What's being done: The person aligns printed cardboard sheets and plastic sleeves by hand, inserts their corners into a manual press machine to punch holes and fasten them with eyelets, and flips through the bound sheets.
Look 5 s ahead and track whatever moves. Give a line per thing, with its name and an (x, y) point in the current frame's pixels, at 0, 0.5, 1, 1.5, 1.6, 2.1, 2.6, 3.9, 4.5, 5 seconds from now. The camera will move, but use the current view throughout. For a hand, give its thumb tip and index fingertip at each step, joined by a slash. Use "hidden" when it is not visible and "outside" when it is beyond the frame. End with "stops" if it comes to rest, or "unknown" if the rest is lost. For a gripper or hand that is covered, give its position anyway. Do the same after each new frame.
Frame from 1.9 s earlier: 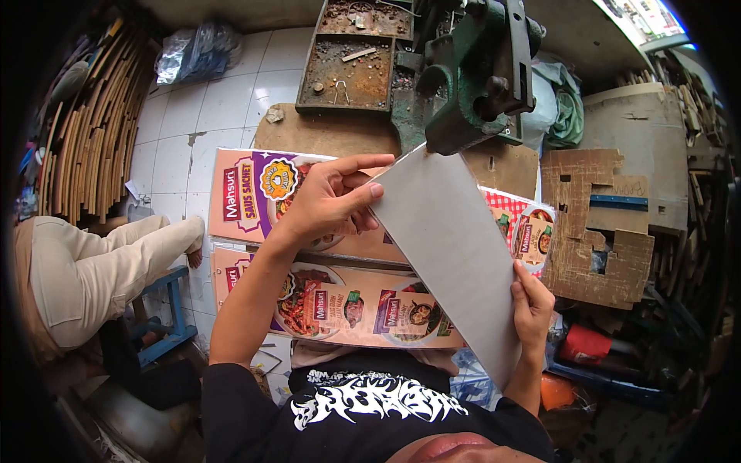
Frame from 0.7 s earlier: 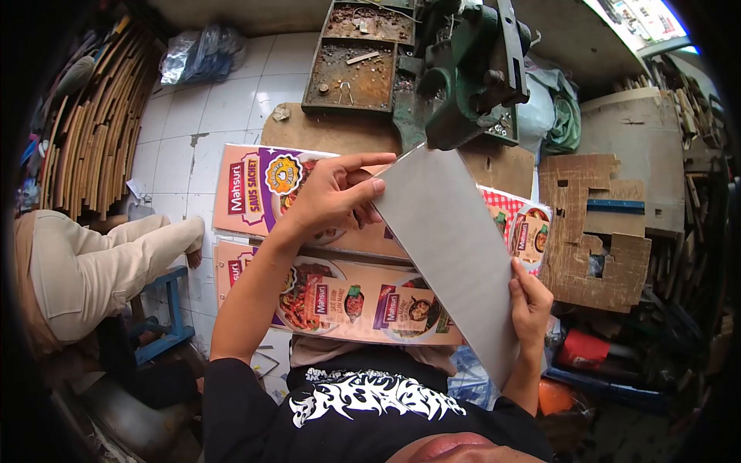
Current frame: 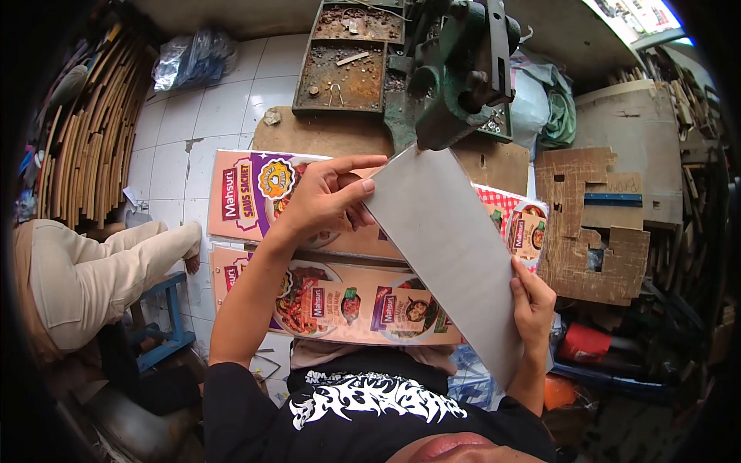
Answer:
printed cardboard sheet in clear plastic sleeve: (452, 249) (450, 246) (450, 250) (440, 268) (442, 271) (437, 276) (434, 280) (439, 286) (431, 286) (430, 295)
left hand: (371, 186)/(381, 161) (371, 185)/(381, 162) (371, 186)/(381, 163) (371, 198)/(386, 175) (368, 201)/(385, 178) (365, 209)/(385, 192) (363, 213)/(385, 195) stops
right hand: (516, 278)/(518, 255) (515, 277)/(516, 256) (514, 278)/(517, 257) (514, 215)/(514, 213) (517, 161)/(519, 156) (498, 107)/(499, 107) (439, 144)/(432, 132) (494, 159)/(491, 153) (494, 183)/(492, 179) (450, 153)/(453, 146)

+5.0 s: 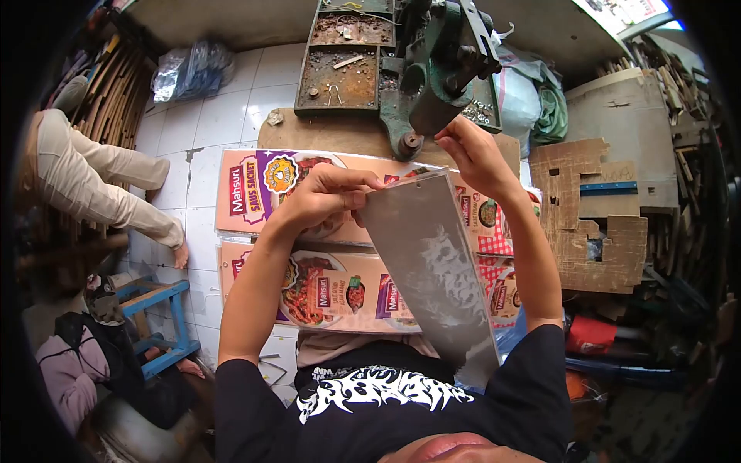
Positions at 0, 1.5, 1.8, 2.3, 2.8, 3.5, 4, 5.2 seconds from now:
printed cardboard sheet in clear plastic sleeve: (431, 273) (460, 237) (455, 230) (454, 230) (457, 234) (457, 236) (456, 243) (492, 294)
left hand: (363, 200)/(382, 185) (390, 155)/(395, 137) (387, 157)/(395, 136) (390, 158)/(396, 134) (389, 159)/(396, 136) (388, 160)/(395, 136) (390, 163)/(395, 144) (376, 158)/(394, 170)
right hand: (442, 142)/(444, 136) (487, 217)/(492, 180) (483, 213)/(489, 178) (484, 212)/(491, 177) (485, 213)/(491, 176) (485, 215)/(490, 180) (487, 227)/(498, 193) (477, 294)/(448, 350)

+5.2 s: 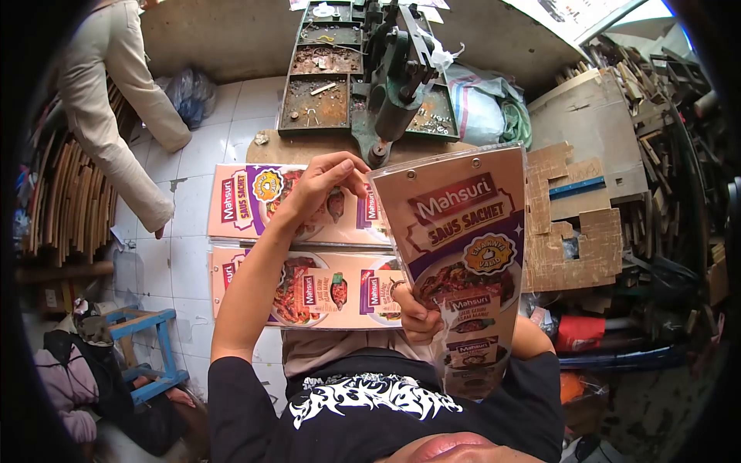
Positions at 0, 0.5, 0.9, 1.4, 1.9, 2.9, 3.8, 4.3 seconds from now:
printed cardboard sheet in clear plastic sleeve: (460, 264) (468, 276) (476, 338) (453, 367) (440, 366) (439, 210) (433, 201) (457, 201)
left hand: (349, 161)/(365, 172) (370, 163)/(386, 171) (342, 281)/(371, 248) (351, 338)/(366, 309) (361, 339)/(370, 323) (371, 178)/(370, 165) (377, 148)/(377, 142) (383, 144)/(381, 138)
right hand: (444, 262)/(426, 317) (455, 276)/(432, 333) (439, 320)/(418, 369) (413, 334)/(390, 358) (410, 335)/(388, 355) (451, 199)/(465, 203) (452, 170)/(462, 182) (456, 171)/(464, 183)

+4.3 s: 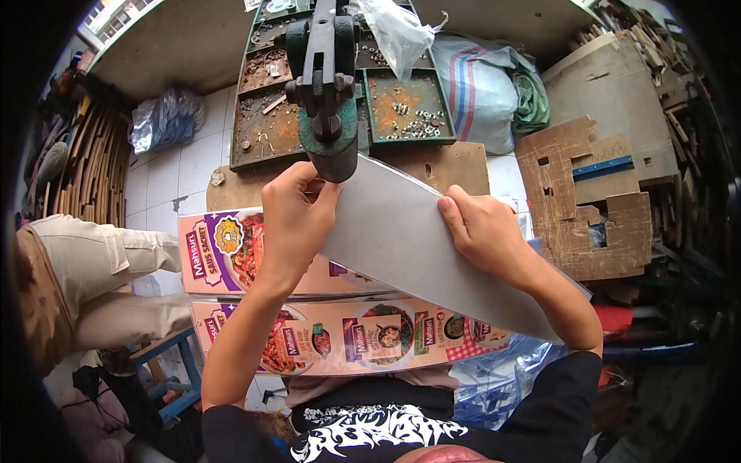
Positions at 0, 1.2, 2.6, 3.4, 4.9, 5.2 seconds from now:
printed cardboard sheet in clear plastic sleeve: (446, 245) (425, 252) (457, 270) (413, 246) (399, 236) (402, 237)
left hand: (338, 179)/(337, 170) (332, 182)/(331, 173) (353, 249)/(370, 219) (315, 215)/(342, 187) (310, 222)/(331, 191) (317, 199)/(324, 180)
right hand: (445, 201)/(459, 211) (436, 204)/(449, 216) (458, 241)/(452, 269) (446, 196)/(465, 214) (435, 190)/(456, 205) (437, 190)/(459, 205)

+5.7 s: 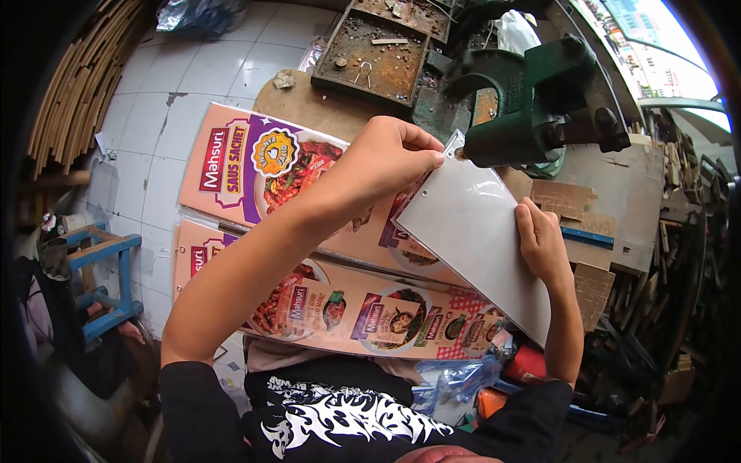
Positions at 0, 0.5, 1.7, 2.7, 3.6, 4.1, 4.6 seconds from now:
printed cardboard sheet in clear plastic sleeve: (480, 237) (490, 239) (483, 245) (491, 295) (542, 443) (532, 459) (519, 453)
left hand: (442, 157)/(439, 157) (446, 155)/(436, 162) (433, 164)/(420, 163) (426, 286)/(421, 278) outside/(580, 414) outside/(577, 437) outside/(575, 413)
right hand: (520, 204)/(526, 223) (523, 208)/(527, 226) (516, 210)/(517, 226) (517, 256)/(502, 270) (487, 424)/(460, 444) (478, 445)/(446, 460) (478, 438)/(434, 452)

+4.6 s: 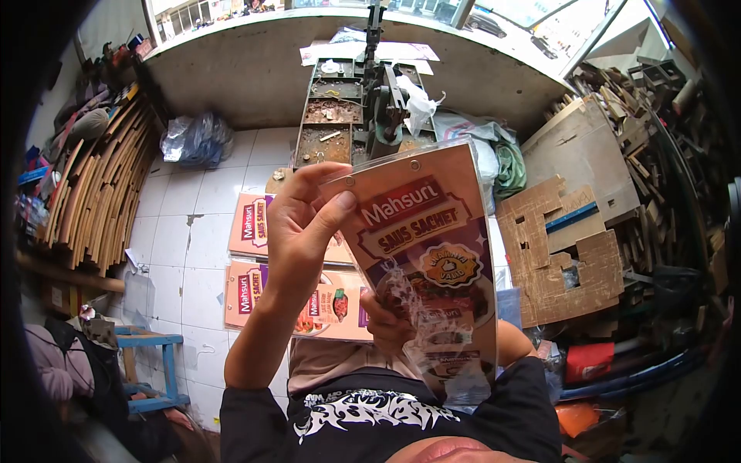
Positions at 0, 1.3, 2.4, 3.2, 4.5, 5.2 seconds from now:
printed cardboard sheet in clear plastic sleeve: (428, 269) (345, 304) (369, 310) (428, 315) (371, 307) (395, 306)
small clear plastic scrap: hidden hidden hidden (363, 221) (516, 151) hidden
left hand: (346, 196)/(346, 168) (318, 243)/(322, 239) (346, 239)/(347, 224) (377, 244)/(377, 236) (361, 240)/(359, 241) (392, 246)/(393, 238)
right hand: (407, 282)/(396, 323) (400, 242)/(372, 227) (365, 231)/(359, 231) (398, 243)/(400, 234) (490, 145)/(498, 145) (381, 235)/(388, 206)

